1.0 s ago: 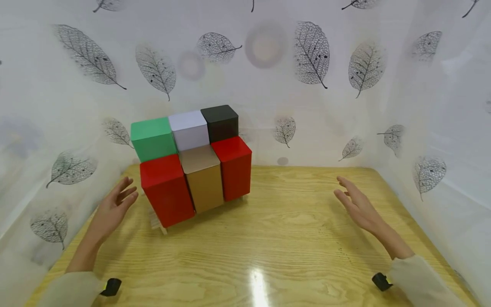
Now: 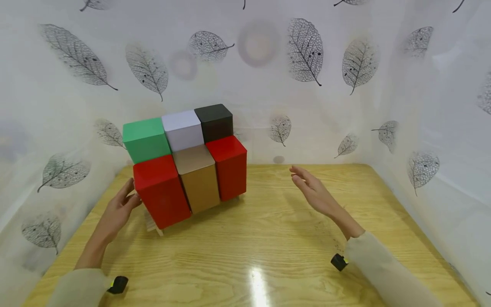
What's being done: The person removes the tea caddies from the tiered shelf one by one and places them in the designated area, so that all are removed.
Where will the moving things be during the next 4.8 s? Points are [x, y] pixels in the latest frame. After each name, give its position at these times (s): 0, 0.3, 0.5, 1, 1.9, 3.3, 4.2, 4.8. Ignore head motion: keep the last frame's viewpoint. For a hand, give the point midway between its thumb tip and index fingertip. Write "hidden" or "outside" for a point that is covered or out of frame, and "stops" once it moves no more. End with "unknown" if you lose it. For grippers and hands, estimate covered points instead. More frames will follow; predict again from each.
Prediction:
red tea caddy: [229, 167] [229, 167] [229, 167] [229, 167] [229, 167] [230, 169] [240, 171] [272, 168]
right hand: [293, 171] [282, 165] [273, 162] [253, 152] [236, 145] [235, 150] [245, 153] [280, 150]

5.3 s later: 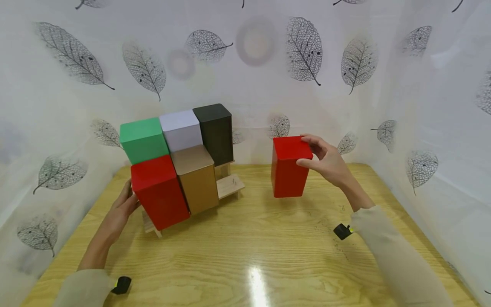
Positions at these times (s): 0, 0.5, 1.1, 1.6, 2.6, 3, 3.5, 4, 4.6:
red tea caddy: [290, 167] [302, 168] [289, 169] [281, 166] stops
right hand: [300, 150] [312, 151] [297, 152] [289, 150] [286, 149] [286, 148] [294, 142] [296, 138] [268, 151]

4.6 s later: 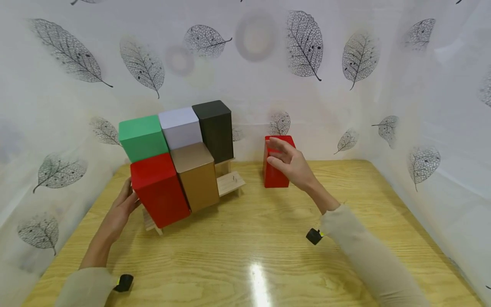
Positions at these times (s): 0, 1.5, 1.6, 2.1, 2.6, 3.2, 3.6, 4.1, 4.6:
gold tea caddy: [197, 177] [197, 177] [197, 177] [197, 177] [197, 177] [198, 179] [204, 183] [232, 187] [262, 193]
right hand: [269, 149] [212, 158] [210, 156] [204, 155] [201, 156] [203, 163] [210, 168] [237, 170] [268, 179]

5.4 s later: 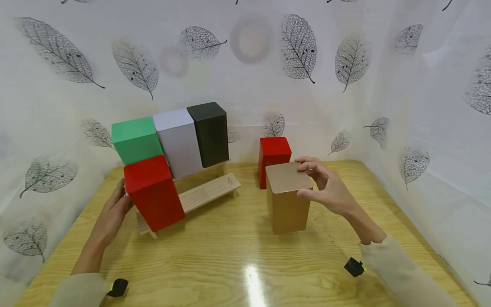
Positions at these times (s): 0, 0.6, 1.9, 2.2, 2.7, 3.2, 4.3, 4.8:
gold tea caddy: [288, 198] [305, 192] [320, 168] [317, 164] [311, 161] [303, 164] stops
right hand: [298, 182] [315, 178] [332, 152] [329, 147] [319, 145] [312, 149] [309, 146] unknown

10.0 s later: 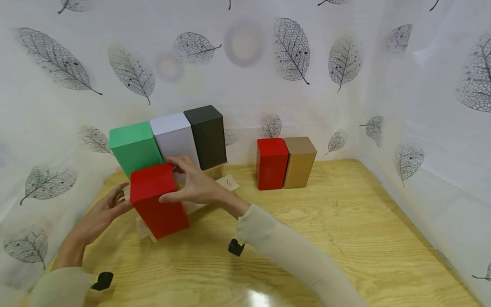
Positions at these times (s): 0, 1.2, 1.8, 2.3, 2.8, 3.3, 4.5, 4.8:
red tea caddy: [159, 200] [223, 187] [261, 179] [280, 181] [283, 185] [280, 188] [277, 185] [278, 184]
right hand: [162, 179] [230, 166] [269, 160] [289, 162] [292, 166] [287, 170] stops

